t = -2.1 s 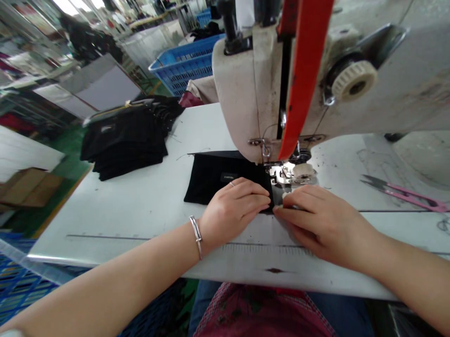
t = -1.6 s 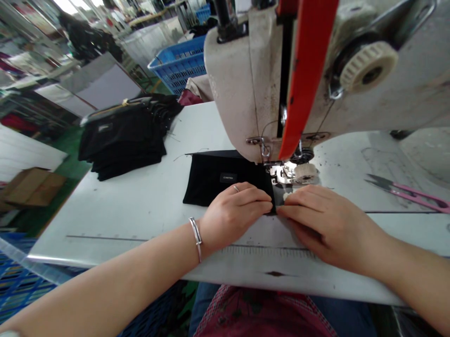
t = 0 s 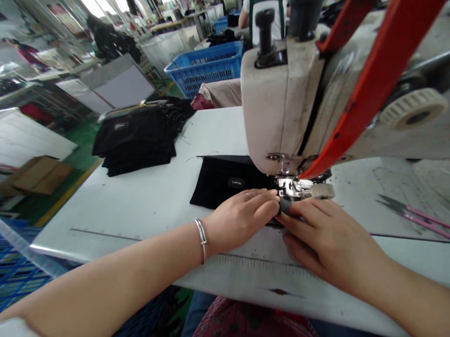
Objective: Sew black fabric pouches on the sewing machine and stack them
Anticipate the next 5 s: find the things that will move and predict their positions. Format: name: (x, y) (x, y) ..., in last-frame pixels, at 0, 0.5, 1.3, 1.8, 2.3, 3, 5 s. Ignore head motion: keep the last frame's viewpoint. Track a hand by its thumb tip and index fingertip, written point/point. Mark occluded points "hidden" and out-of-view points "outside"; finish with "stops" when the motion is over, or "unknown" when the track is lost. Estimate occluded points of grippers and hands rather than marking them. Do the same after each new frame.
black fabric zipper pouch: (236, 186) (237, 184) (238, 184) (238, 184) (238, 183) (238, 182) (244, 239)
left hand: (274, 215)/(279, 213) (272, 215)/(281, 216) (275, 213)/(283, 215) (273, 213)/(283, 215) (273, 212)/(283, 214) (274, 211)/(282, 213) (269, 201)/(270, 195)
right hand: (290, 237)/(278, 221) (300, 235)/(286, 225) (298, 233)/(283, 221) (303, 231)/(289, 222) (301, 231)/(286, 219) (299, 232)/(283, 220) (296, 214)/(281, 202)

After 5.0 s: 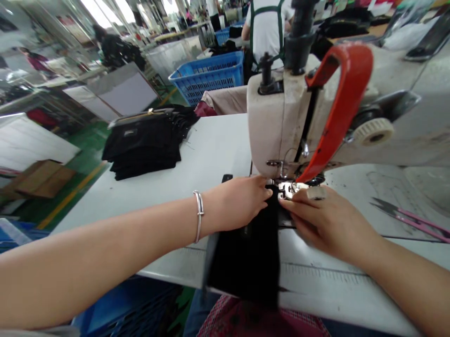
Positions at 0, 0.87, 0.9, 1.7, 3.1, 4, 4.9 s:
black fabric zipper pouch: (246, 240) (253, 243) (253, 243) (253, 242) (250, 218) (251, 227) (252, 225)
left hand: (270, 203)/(271, 198) (266, 213)/(284, 209) (266, 214)/(282, 211) (274, 214)/(278, 211) (257, 283)/(262, 248) (274, 290)/(290, 291) (272, 296)/(289, 292)
right hand: (295, 216)/(281, 205) (295, 253)/(281, 250) (295, 253)/(281, 250) (295, 232)/(275, 217) (273, 246)/(280, 237) (297, 309)/(285, 298) (303, 311)/(290, 294)

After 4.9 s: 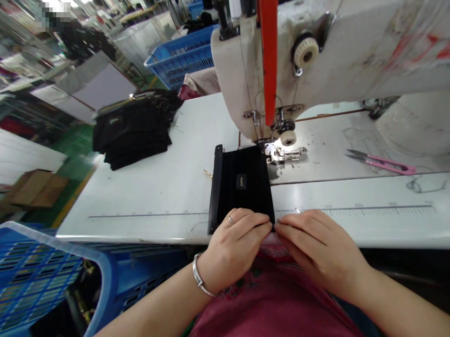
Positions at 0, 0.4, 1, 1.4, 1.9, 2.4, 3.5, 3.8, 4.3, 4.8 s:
black fabric zipper pouch: (242, 186) (238, 176) (239, 165) (236, 150) (233, 134) (232, 131) (237, 188) (237, 186) (227, 176) (228, 177)
left hand: (262, 234)/(275, 230) (268, 214)/(274, 196) (260, 206)/(267, 200) (254, 186)/(263, 186) (254, 163)/(260, 164) (254, 156)/(260, 159) (251, 176)/(265, 167) (252, 171)/(265, 163) (258, 191)/(257, 183) (265, 200)/(270, 183)
right hand: (288, 243)/(276, 232) (284, 241)/(270, 234) (281, 215)/(266, 207) (273, 194)/(264, 187) (272, 170)/(265, 161) (272, 170)/(267, 164) (280, 176)/(264, 175) (284, 173)/(265, 168) (282, 181)/(271, 182) (283, 180)/(268, 182)

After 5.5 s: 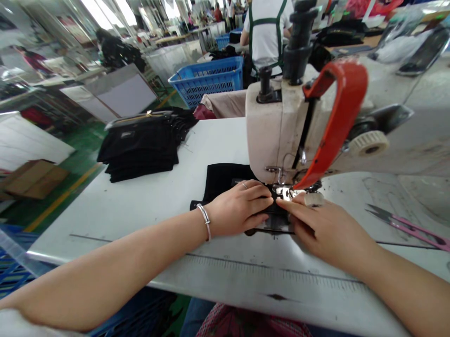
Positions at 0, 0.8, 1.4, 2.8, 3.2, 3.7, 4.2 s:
black fabric zipper pouch: (236, 185) (233, 172) (238, 181) (235, 179) (235, 176) stops
left hand: (270, 216)/(274, 204) (267, 204)/(271, 204) (272, 211)/(279, 213) (272, 203)/(276, 207) (273, 199)/(273, 201) stops
right hand: (296, 217)/(281, 206) (295, 206)/(297, 207) (287, 215)/(282, 215) (285, 212)/(278, 207) (289, 202)/(281, 204) (289, 202)/(281, 199) (289, 203)/(279, 199)

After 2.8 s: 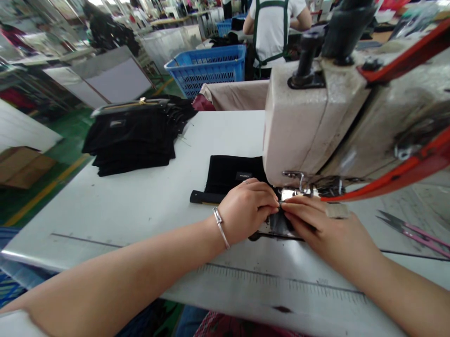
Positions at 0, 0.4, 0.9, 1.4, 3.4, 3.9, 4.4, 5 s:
black fabric zipper pouch: (124, 125) (124, 125) (124, 125) (124, 125) (86, 121) (61, 118) hidden hidden
left hand: (278, 206)/(281, 210) (278, 201)/(279, 203) (278, 198)/(279, 201) (279, 199)/(280, 201) (129, 142)/(127, 133) (118, 123)/(112, 111) outside/(214, 265) outside
right hand: (292, 216)/(284, 210) (297, 206)/(286, 206) (296, 205)/(286, 201) (295, 206)/(285, 201) unknown

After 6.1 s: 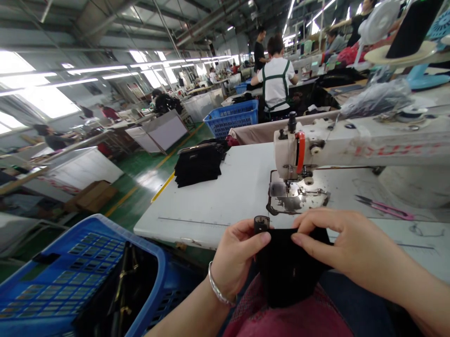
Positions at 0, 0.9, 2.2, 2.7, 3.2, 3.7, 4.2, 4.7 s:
black fabric zipper pouch: (290, 265) (286, 257) (252, 213) (249, 210) (246, 210) (253, 211) (260, 200) (263, 203)
left hand: (274, 238)/(270, 228) (268, 228)/(263, 224) (272, 197)/(277, 194) (272, 197)/(278, 191) (267, 190)/(268, 189) (278, 192)/(277, 190) unknown
right hand: (297, 237)/(301, 246) (323, 238)/(324, 236) unknown

